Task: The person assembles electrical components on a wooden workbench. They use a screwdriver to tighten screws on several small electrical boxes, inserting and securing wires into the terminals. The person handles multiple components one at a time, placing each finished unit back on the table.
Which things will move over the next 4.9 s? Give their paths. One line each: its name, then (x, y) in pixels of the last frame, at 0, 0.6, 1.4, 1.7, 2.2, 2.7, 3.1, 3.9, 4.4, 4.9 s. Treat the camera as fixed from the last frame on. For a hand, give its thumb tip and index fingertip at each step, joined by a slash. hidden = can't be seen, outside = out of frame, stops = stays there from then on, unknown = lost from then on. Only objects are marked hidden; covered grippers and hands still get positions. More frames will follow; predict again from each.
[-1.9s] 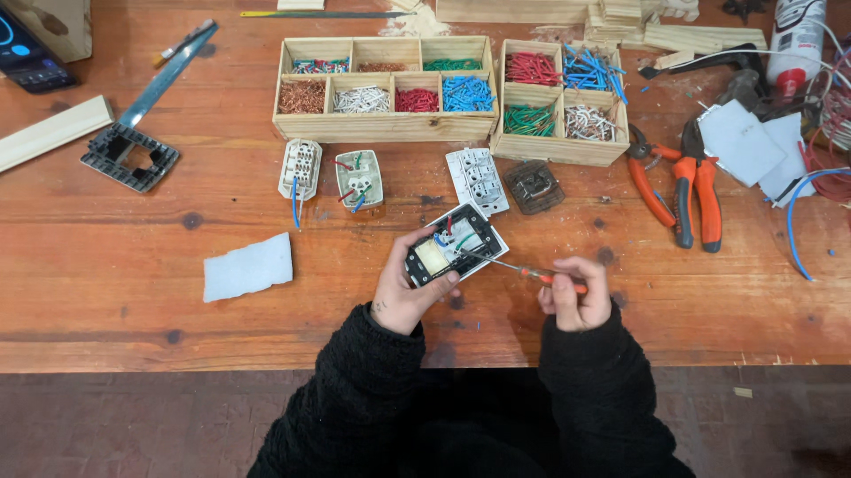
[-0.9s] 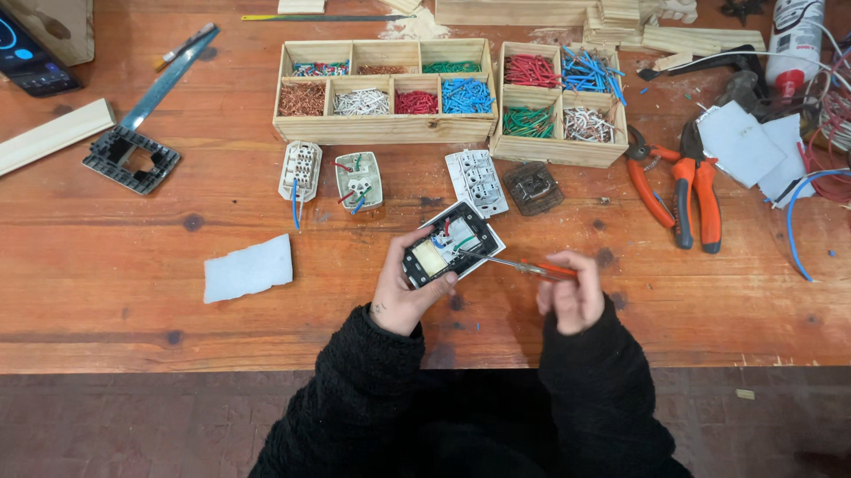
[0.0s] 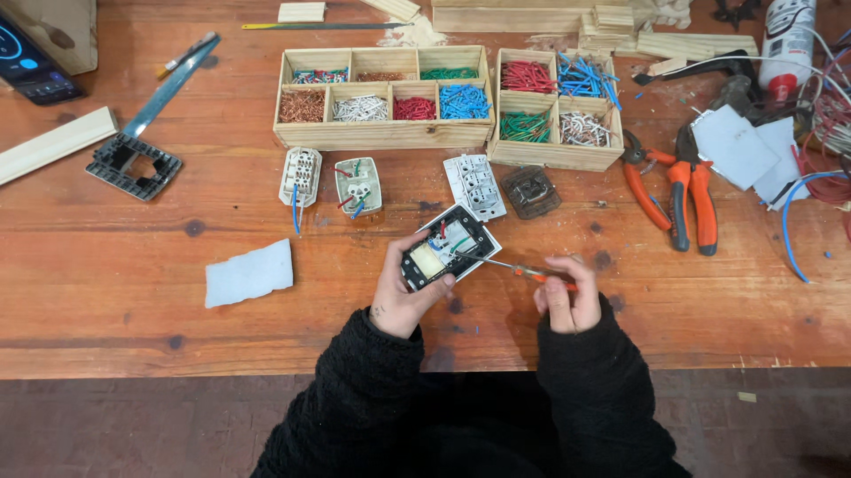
orange-handled screwdriver: (527, 271) (591, 290) (517, 250) (526, 255) (544, 253) (662, 211) (623, 134) (602, 167) (587, 263) (531, 270)
short green wire: (460, 243) (455, 246) (466, 251) (473, 254) (488, 254) (590, 198) (562, 131) hidden hidden hidden
short blue wire: (435, 244) (431, 247) hidden hidden (465, 249) (456, 256) (458, 254) (447, 259) (439, 259) (437, 252)
short red wire: (443, 230) (440, 232) (459, 234) (461, 238) (471, 245) (463, 242) (464, 244) (454, 244) (443, 243) (442, 238)
left hand: (452, 279)/(425, 233) (452, 284)/(427, 234) (457, 278)/(426, 231) (459, 278)/(432, 231) (464, 285)/(445, 237) (456, 285)/(438, 239) (460, 284)/(440, 241) (447, 280)/(425, 235) (447, 282)/(415, 234) (455, 281)/(425, 232)
right hand: (555, 276)/(553, 258) (628, 258)/(623, 238) (478, 242)/(483, 244) (487, 245)/(490, 251) (503, 240)/(507, 247) (618, 188)/(622, 193) (577, 123)/(584, 122) (624, 144)/(632, 138) (624, 272)/(621, 255) (571, 278)/(571, 262)

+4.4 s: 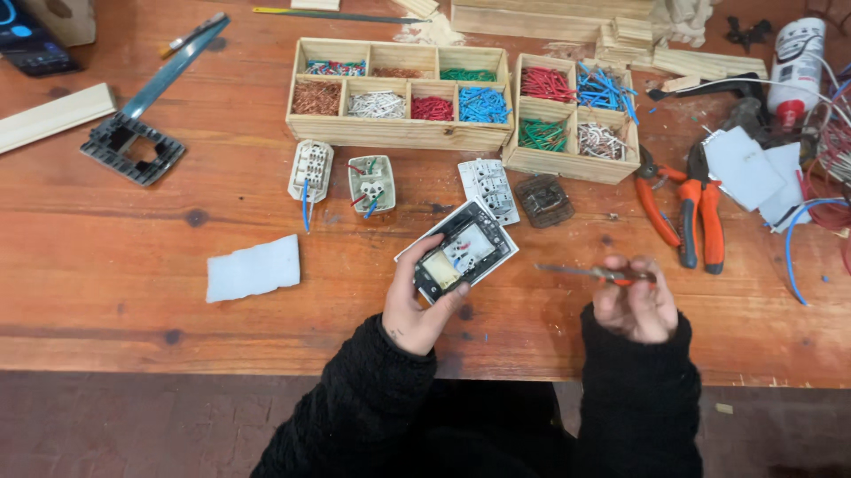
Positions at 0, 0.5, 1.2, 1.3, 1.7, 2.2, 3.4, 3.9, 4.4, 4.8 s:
black and white socket plate: (459, 254) (468, 253) (470, 254) (469, 254) (468, 256) (468, 257) (469, 229) (493, 258) (504, 315) (500, 318)
orange-handled screwdriver: (601, 274) (550, 279) (552, 290) (551, 291) (551, 290) (547, 289) (519, 268) (560, 270) (558, 261) (555, 260)
short blue wire: (460, 263) (457, 256) (455, 263) (455, 265) (463, 267) (456, 259) hidden hidden (520, 312) (520, 305)
short red wire: (464, 247) (463, 242) (463, 248) (464, 249) (469, 250) (465, 244) hidden (494, 247) hidden hidden
left hand: (466, 287)/(436, 237) (475, 287)/(444, 235) (473, 291)/(444, 239) (474, 291)/(444, 238) (474, 291)/(448, 241) (471, 288)/(444, 239) (481, 294)/(437, 218) (463, 286)/(442, 225) (490, 326)/(493, 266) (480, 319)/(491, 265)
right hand: (639, 285)/(636, 268) (592, 289)/(590, 273) (578, 295)/(585, 286) (575, 296)/(584, 292) (611, 309)/(580, 293) (597, 304)/(574, 289) (489, 285)/(491, 261) (534, 275)/(537, 262) (537, 268)/(520, 266) (535, 267)/(513, 270)

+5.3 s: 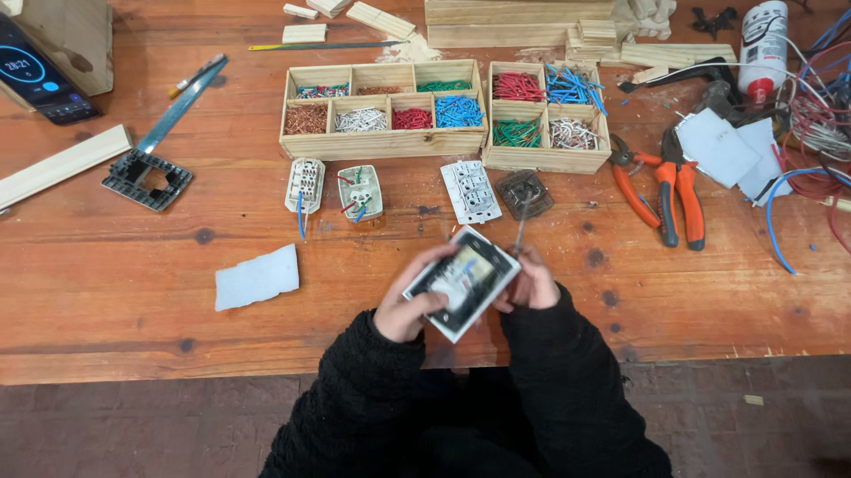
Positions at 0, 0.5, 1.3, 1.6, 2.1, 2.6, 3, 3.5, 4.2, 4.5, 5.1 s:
black and white socket plate: (461, 283) (446, 259) (445, 255) (443, 258) (453, 268) (454, 272) stops
orange-handled screwdriver: (517, 247) (528, 289) (515, 276) (516, 273) (521, 274) (525, 274) (529, 276) stops
short blue wire: (469, 271) (464, 264) (456, 255) (454, 250) (459, 256) (463, 259) (464, 263) stops
short red wire: hidden (450, 273) (456, 273) (456, 269) (462, 271) (463, 272) (463, 276) stops
left hand: (448, 299)/(455, 244) (444, 275)/(423, 237) (452, 273)/(434, 239) (452, 272)/(431, 238) (461, 283)/(441, 247) (461, 286)/(442, 251) (463, 284)/(443, 252) (466, 289)/(447, 255) stops
right hand: (521, 256)/(512, 251) (525, 300)/(538, 279) (548, 274)/(536, 270) (536, 277)/(535, 268) (547, 277)/(552, 267) (543, 281)/(558, 274) (549, 280)/(554, 275) (566, 272)/(560, 263) (568, 270)/(561, 260) (552, 274)/(556, 267) (562, 276)/(569, 260)

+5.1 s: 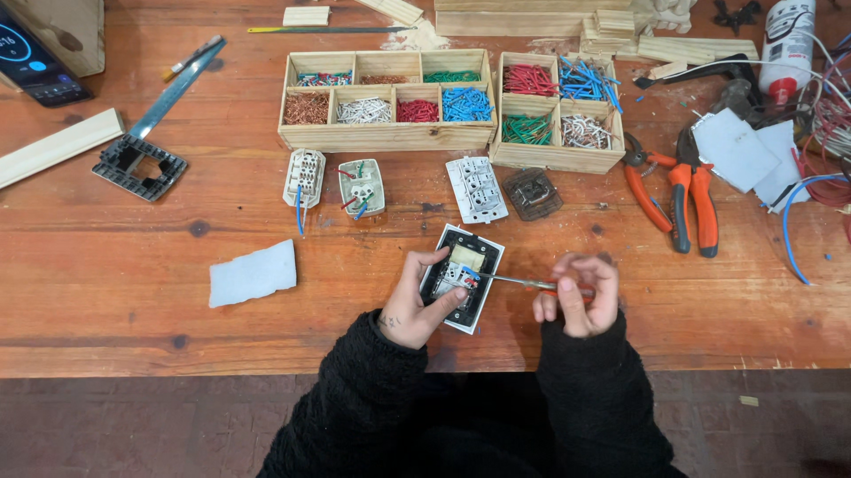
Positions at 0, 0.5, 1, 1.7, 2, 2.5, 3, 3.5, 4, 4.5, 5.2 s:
black and white socket plate: (460, 278) (459, 278) (460, 279) (464, 289) (465, 287) (473, 289) (462, 271) (459, 269) (441, 260) stops
orange-handled screwdriver: (537, 283) (538, 286) (535, 278) (579, 235) (599, 215) (636, 180) (629, 69) (633, 72) (619, 259) (525, 286) (518, 287)
short blue wire: (471, 272) (467, 271) (467, 272) (478, 291) (482, 283) (587, 166) (587, 69) hidden hidden hidden hidden
short red wire: (471, 283) (469, 282) (467, 283) (479, 293) (481, 292) (481, 299) (473, 280) (463, 275) (454, 275) (444, 275) (448, 270)
left hand: (470, 293)/(452, 257) (466, 292)/(447, 255) (467, 292)/(448, 255) (475, 301)/(462, 258) (475, 301)/(463, 258) (472, 303)/(460, 262) (458, 290)/(447, 249) (456, 287)/(441, 245) (441, 275)/(419, 227) (449, 273)/(437, 246) (445, 271)/(443, 246)
right hand: (570, 282)/(577, 267) (565, 283)/(581, 267) (582, 283)/(579, 273) (489, 287)/(470, 283) (487, 284)/(474, 279) (587, 171)/(595, 158) (594, 68)/(596, 60) (630, 86)/(617, 54) (663, 255)/(667, 241) (569, 287)/(556, 278) (551, 286)/(533, 280)

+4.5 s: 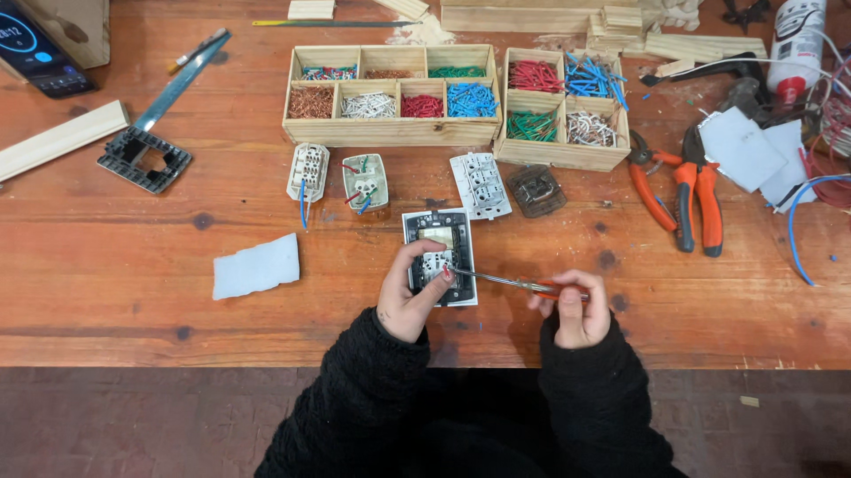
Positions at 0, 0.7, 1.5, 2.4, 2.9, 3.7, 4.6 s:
orange-handled screwdriver: (528, 285) (520, 286) (527, 286) (519, 288) (511, 287) (525, 286) (515, 291)
left hand: (452, 272)/(440, 244) (447, 269)/(446, 244) (459, 275)/(457, 248) (453, 270)/(452, 243) stops
right hand: (572, 287)/(559, 278) (554, 286)/(536, 280) (564, 289)/(547, 277) (530, 303)/(540, 302) (529, 306)/(523, 304) (536, 299)/(542, 298) (564, 304)/(542, 277)

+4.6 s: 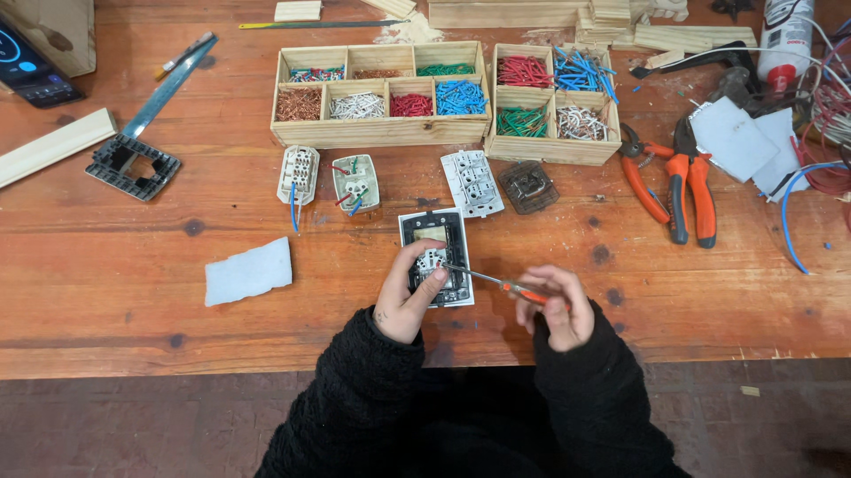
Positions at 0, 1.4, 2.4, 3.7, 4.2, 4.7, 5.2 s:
black and white socket plate: (436, 258) (436, 256) (424, 251) (449, 257) (459, 295) (454, 257) (419, 232)
orange-handled screwdriver: (508, 287) (567, 285) (518, 331) (536, 65) (523, 279) (505, 246) (481, 258)
short red wire: (440, 266) (451, 277) (473, 286) hidden hidden hidden hidden
left hand: (442, 268)/(441, 242) (448, 269)/(448, 243) (439, 268)/(447, 243) (436, 269)/(423, 238) (450, 286)/(427, 248) (462, 280)/(437, 253) (434, 270)/(444, 272)
right hand: (557, 299)/(535, 273) (554, 313)/(538, 282) (482, 294)/(482, 287) (531, 71)/(540, 62) (491, 300)/(484, 283) (483, 260)/(486, 252) (465, 272)/(460, 260)

